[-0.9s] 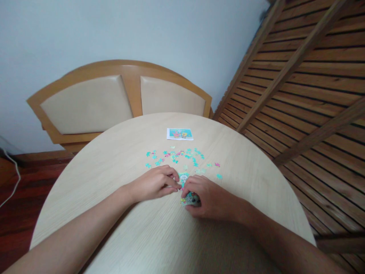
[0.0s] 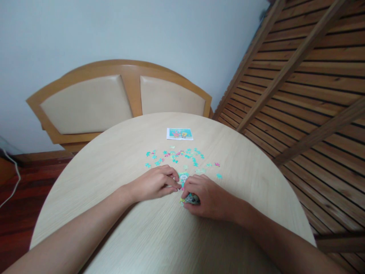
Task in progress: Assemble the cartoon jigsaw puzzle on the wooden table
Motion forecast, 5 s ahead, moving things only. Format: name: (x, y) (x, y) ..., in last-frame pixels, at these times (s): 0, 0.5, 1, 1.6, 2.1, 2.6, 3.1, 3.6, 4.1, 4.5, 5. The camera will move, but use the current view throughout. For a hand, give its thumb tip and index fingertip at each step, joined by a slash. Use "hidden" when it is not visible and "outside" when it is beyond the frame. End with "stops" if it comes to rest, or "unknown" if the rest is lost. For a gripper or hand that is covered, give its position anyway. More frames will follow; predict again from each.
pink puzzle piece: (167, 155) (167, 155) (166, 161) (165, 167) (167, 177) (167, 177) (171, 186) (177, 191) (182, 190) (183, 189) (182, 194)
left hand: (177, 190)/(180, 193) (178, 190)/(181, 191) (170, 169)/(174, 157) (166, 168)/(172, 165) (170, 179)/(174, 176) (168, 177)/(168, 176) (171, 182)/(172, 186) (177, 190)/(178, 193) (181, 187)/(182, 192) (183, 185)/(183, 189) (179, 190)/(181, 194)
right hand: (187, 205)/(185, 200) (185, 202)/(185, 200) (186, 192)/(186, 191) (187, 191)/(187, 192) (187, 192)/(188, 192) (187, 192)/(188, 191) (188, 192)/(188, 192) (188, 193)/(187, 192) (183, 196)/(184, 194) (182, 197)/(184, 193) (186, 203)/(185, 195)

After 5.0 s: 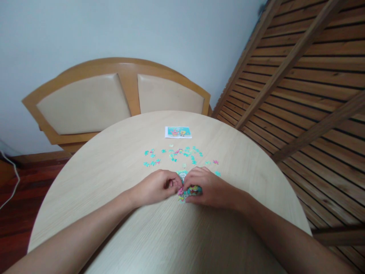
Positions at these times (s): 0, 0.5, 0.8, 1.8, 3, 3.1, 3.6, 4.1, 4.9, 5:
pink puzzle piece: (176, 152) (176, 152) (176, 152) (176, 152) hidden hidden hidden (168, 174) (166, 179) (166, 179)
left hand: (178, 188)/(180, 192) (177, 188)/(179, 192) (179, 186)/(179, 193) (177, 186)/(179, 187) (174, 169)/(177, 158) (176, 170)/(179, 155) (178, 176)/(182, 160) (170, 177)/(172, 174) (165, 179)/(165, 181) (165, 179)/(165, 182)

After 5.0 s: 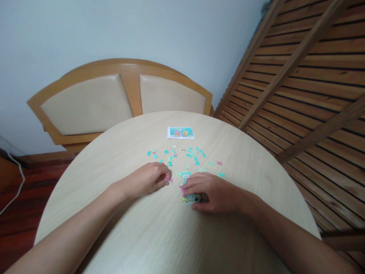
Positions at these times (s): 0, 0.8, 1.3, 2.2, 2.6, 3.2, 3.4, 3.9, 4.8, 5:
pink puzzle piece: (170, 180) (178, 187) (181, 191) stops
teal puzzle piece with pink edge: (161, 162) (161, 162) (161, 162) (161, 162) (161, 162) (160, 162) (162, 163) (170, 169) (175, 185) (176, 187)
left hand: (169, 180)/(168, 183) (179, 186)/(180, 189) (174, 190)/(175, 195) (174, 183)/(173, 189) (174, 187)/(172, 185) (162, 164)/(161, 162) (162, 164)/(161, 165) (170, 170)/(168, 169) (175, 180)/(176, 186) (178, 182)/(178, 188)
right hand: (193, 207)/(183, 199) (194, 195)/(186, 191) (192, 198)/(184, 196) (192, 204)/(182, 197) (191, 204)/(182, 197) (190, 205)/(181, 196) (190, 205)/(181, 196) (191, 206)/(181, 193) stops

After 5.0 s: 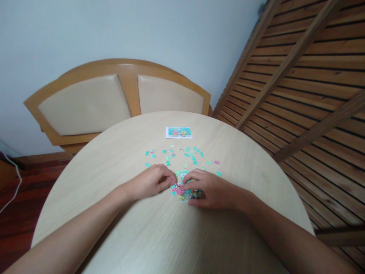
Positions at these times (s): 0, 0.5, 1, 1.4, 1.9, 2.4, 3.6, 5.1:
teal puzzle piece with pink edge: (174, 186) (175, 186) (174, 186) (175, 178) (179, 178) (180, 178) (184, 178) hidden
left hand: (176, 182)/(176, 187) (177, 182)/(180, 186) (172, 184)/(179, 188) (173, 177)/(174, 181) (177, 174)/(179, 179) (177, 176)/(179, 181) (185, 181)/(184, 180) (171, 194)/(170, 198)
right hand: (189, 204)/(179, 192) (189, 204)/(179, 195) (189, 205)/(180, 195) (189, 204)/(180, 195) (190, 205)/(180, 195) (190, 206)/(180, 194) (185, 182)/(185, 179) (185, 206)/(181, 198)

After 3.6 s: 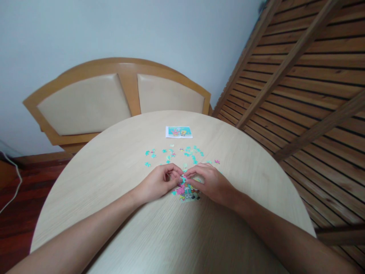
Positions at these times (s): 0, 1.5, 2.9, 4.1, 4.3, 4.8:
teal puzzle piece with pink edge: (184, 177) hidden hidden (169, 182) stops
pink and teal puzzle piece: (173, 155) (173, 155) (173, 155) hidden hidden (171, 174)
left hand: (185, 180)/(184, 179) (171, 194)/(170, 197) (173, 188)/(171, 185) (176, 167)/(177, 160) (173, 170)/(175, 172) (169, 173)/(175, 170)
right hand: (185, 182)/(185, 178) (185, 205)/(181, 197) (185, 204)/(181, 198) (184, 199)/(181, 195) stops

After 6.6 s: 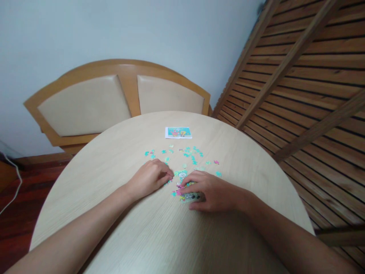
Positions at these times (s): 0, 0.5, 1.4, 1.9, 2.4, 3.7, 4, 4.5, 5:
teal puzzle piece with magenta patch: (152, 152) (152, 152) (155, 160) (155, 162) (171, 168) (179, 178) stops
left hand: (171, 176)/(173, 180) (153, 153)/(155, 150) (156, 160)/(158, 158) (155, 162)/(156, 162) (170, 166)/(170, 170) (177, 177)/(181, 181) (175, 177)/(179, 178) (177, 177)/(179, 180) (170, 177)/(170, 170)

